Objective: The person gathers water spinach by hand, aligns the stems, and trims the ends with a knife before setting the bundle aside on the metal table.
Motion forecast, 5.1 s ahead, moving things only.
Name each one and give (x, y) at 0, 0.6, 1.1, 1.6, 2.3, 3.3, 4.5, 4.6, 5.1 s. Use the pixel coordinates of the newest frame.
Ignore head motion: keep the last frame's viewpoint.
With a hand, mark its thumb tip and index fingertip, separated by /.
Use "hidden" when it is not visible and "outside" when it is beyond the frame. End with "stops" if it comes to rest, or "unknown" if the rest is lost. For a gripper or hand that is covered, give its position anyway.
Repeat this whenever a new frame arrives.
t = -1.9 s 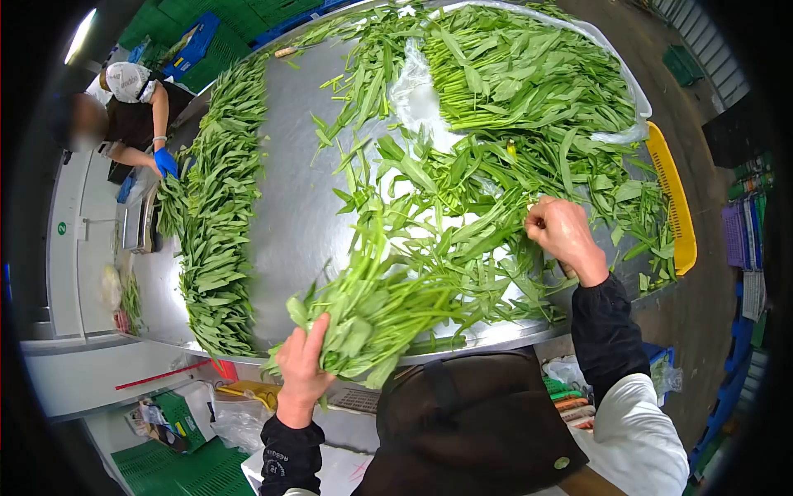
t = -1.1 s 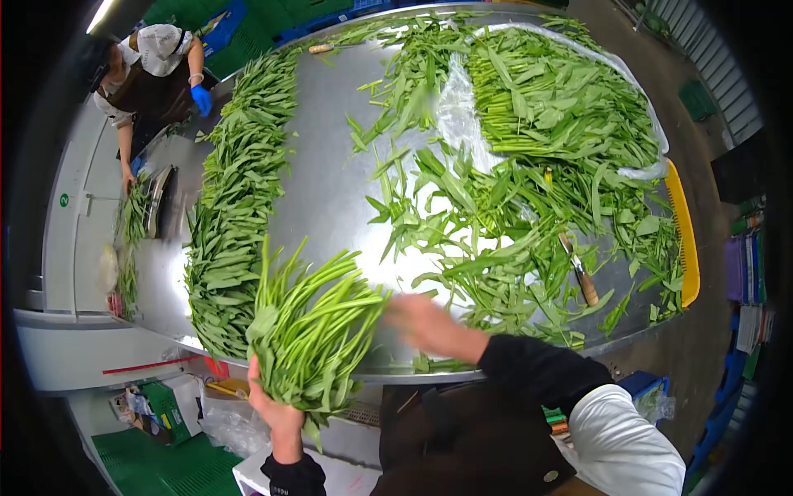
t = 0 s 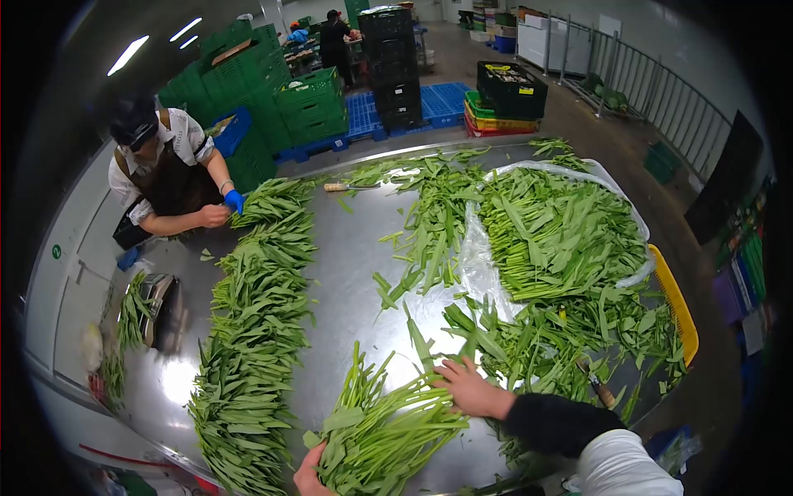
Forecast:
bunch of water spinach: (378, 436) (399, 438) (401, 441) (393, 440) (398, 437) (378, 450) (422, 440) (422, 441) (426, 451)
pile of loose spinach leaves and trimmings: (539, 353) (558, 365) (551, 372) stops
left hand: (351, 471)/(325, 443) (358, 460)/(365, 427) (369, 487)/(351, 424) (404, 444)/(371, 422) outside/(427, 477) (415, 466)/(410, 459) (420, 469)/(425, 456) (417, 468)/(423, 456) (428, 495)/(429, 481)
right hand: (444, 409)/(432, 382) (525, 428)/(520, 407) (498, 440)/(491, 429) (431, 412)/(432, 413) (472, 381)/(478, 348) (412, 443)/(415, 421) (455, 462)/(446, 459) (455, 462)/(445, 458) (469, 488)/(455, 474)

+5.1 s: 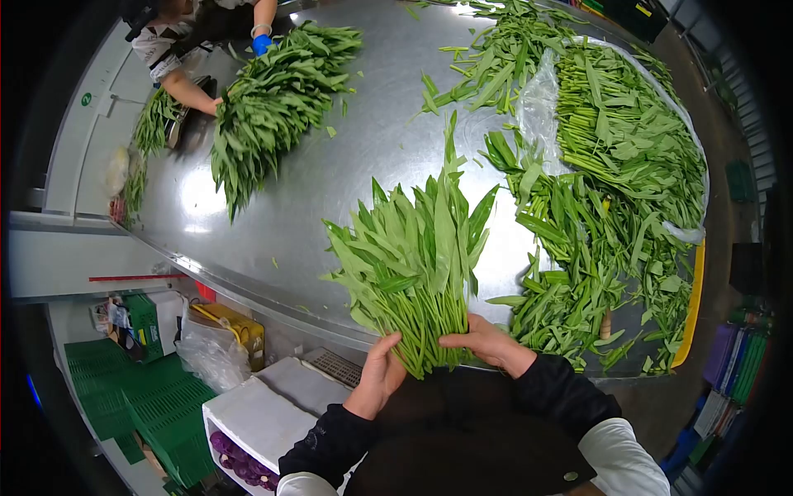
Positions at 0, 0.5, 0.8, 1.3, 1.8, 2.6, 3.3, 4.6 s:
bunch of water spinach: (411, 273) (421, 274) (419, 291) (390, 234) (400, 242) (408, 243) (392, 231) (393, 222)
left hand: (395, 332)/(403, 317) (431, 355)/(431, 337) (431, 361)/(425, 338) (342, 292)/(339, 283) (413, 303)/(414, 292) (412, 310)/(413, 292) (420, 290)/(426, 280) (429, 309)/(439, 289)
right hand: (439, 342)/(432, 320) (448, 344)/(446, 323) (444, 363)/(438, 326) (483, 258)/(482, 260) (421, 290)/(421, 287) (471, 271)/(471, 275) (430, 274)/(427, 281) (454, 276)/(465, 271)

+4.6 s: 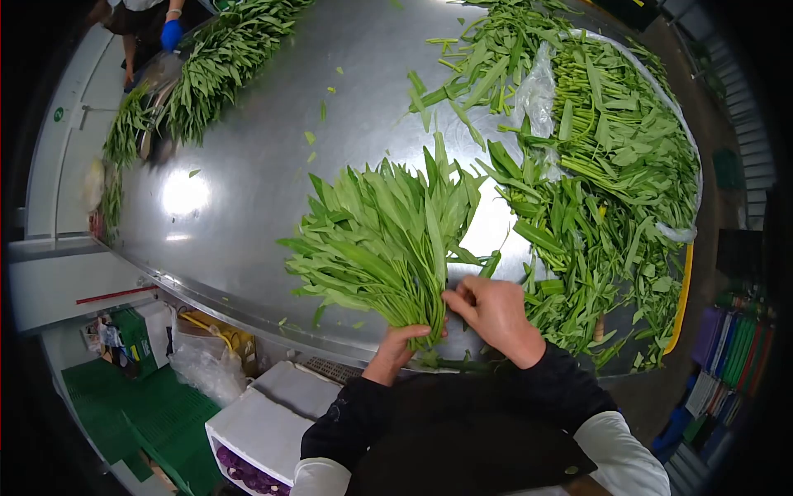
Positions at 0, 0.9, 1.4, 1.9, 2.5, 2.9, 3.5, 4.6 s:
left hand: (427, 329)/(435, 306) (426, 328)/(427, 309) (438, 318)/(428, 297) (436, 329)/(435, 298) (396, 292)/(436, 292) (445, 327)/(442, 303) (444, 329)/(442, 309) (436, 319)/(433, 296)
right hand: (453, 300)/(463, 293) (428, 328)/(429, 316) (383, 327)/(382, 306) (422, 307)/(421, 302) (439, 366)/(437, 364) (448, 319)/(452, 311) (499, 279)/(495, 277) (436, 291)/(445, 286)

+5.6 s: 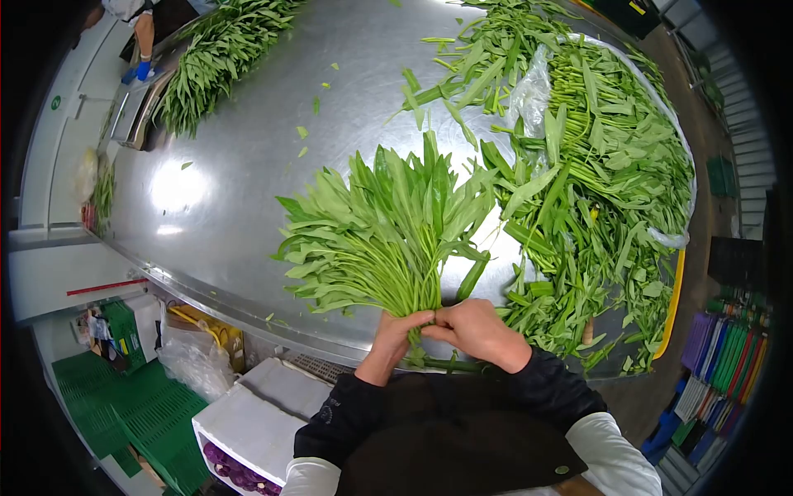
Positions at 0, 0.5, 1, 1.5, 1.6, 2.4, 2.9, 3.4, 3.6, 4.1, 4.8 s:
left hand: (430, 314)/(425, 293) (430, 317)/(425, 289) (432, 320)/(427, 291) (418, 320)/(414, 305) (418, 321)/(416, 305) (431, 303)/(426, 297) (422, 294)/(428, 298) (438, 311)/(432, 291) (431, 321)/(428, 291) (427, 298)/(433, 281) (439, 314)/(437, 293)
right hand: (431, 331)/(444, 327) (432, 278)/(430, 263) (424, 300)/(424, 287) (405, 340)/(403, 329) (408, 336)/(404, 328) (400, 298)/(394, 283) (403, 310)/(399, 295) (421, 297)/(418, 297) (431, 278)/(426, 273) (471, 262)/(465, 261) (463, 291)/(460, 277)

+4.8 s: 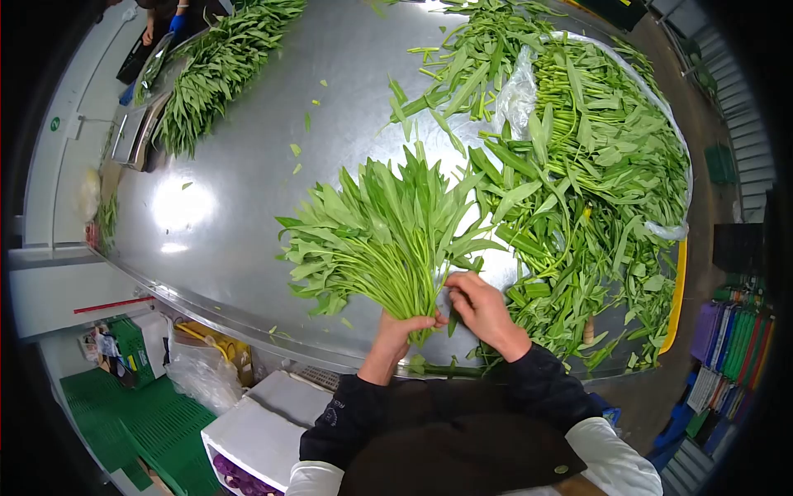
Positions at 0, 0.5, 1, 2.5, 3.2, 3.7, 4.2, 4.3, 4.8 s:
bunch of water spinach: (382, 242) (330, 249) (359, 260) (355, 271) (361, 269) (311, 309) (285, 330) (281, 329) (230, 234)
left hand: (433, 321)/(431, 300) (377, 309)/(370, 289) (325, 330)/(318, 307) (329, 327)/(320, 313) (331, 338)/(319, 314) (322, 319)/(312, 310) (301, 300)/(283, 286) (295, 293)/(276, 278) (287, 261)/(291, 245)
right hand: (456, 297)/(451, 284) (469, 297)/(464, 292) (470, 300)/(466, 291) (453, 356)/(466, 348) (462, 354)/(466, 341) (464, 353)/(464, 340) (463, 354)/(461, 340) (458, 351)/(457, 338) (387, 354)/(387, 342)

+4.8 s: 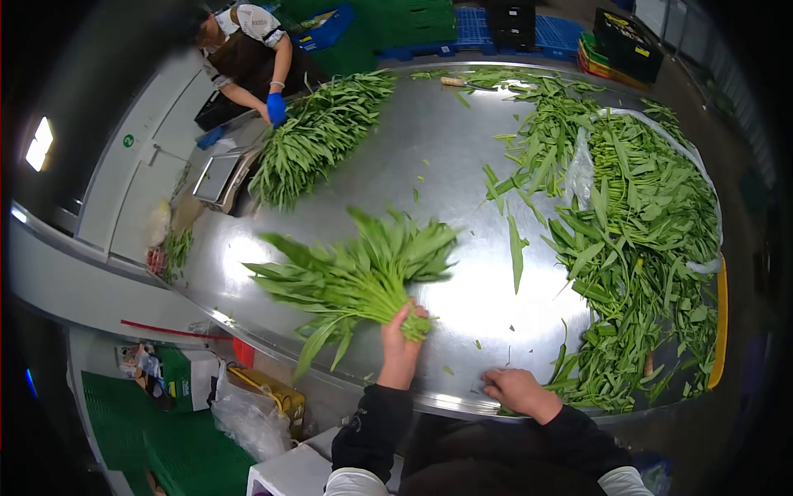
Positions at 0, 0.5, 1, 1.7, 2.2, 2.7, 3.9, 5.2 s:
bunch of water spinach: (359, 279) (443, 192) (439, 228) (424, 233) (425, 227) (429, 162) (437, 166) (437, 166)
left hand: (406, 309)/(407, 297) (487, 193)/(498, 192) (391, 277)/(409, 271) (399, 293)/(382, 238) (389, 255)/(376, 223) (380, 170)/(386, 149) (492, 272)/(489, 250) (648, 270)/(646, 253)
right hand: (487, 391)/(487, 382) (485, 376)/(489, 367) (489, 348)/(487, 347) (494, 347)/(493, 344) (496, 346)/(496, 343) (496, 346)/(495, 344) (499, 358)/(499, 357) (655, 234)/(657, 217)

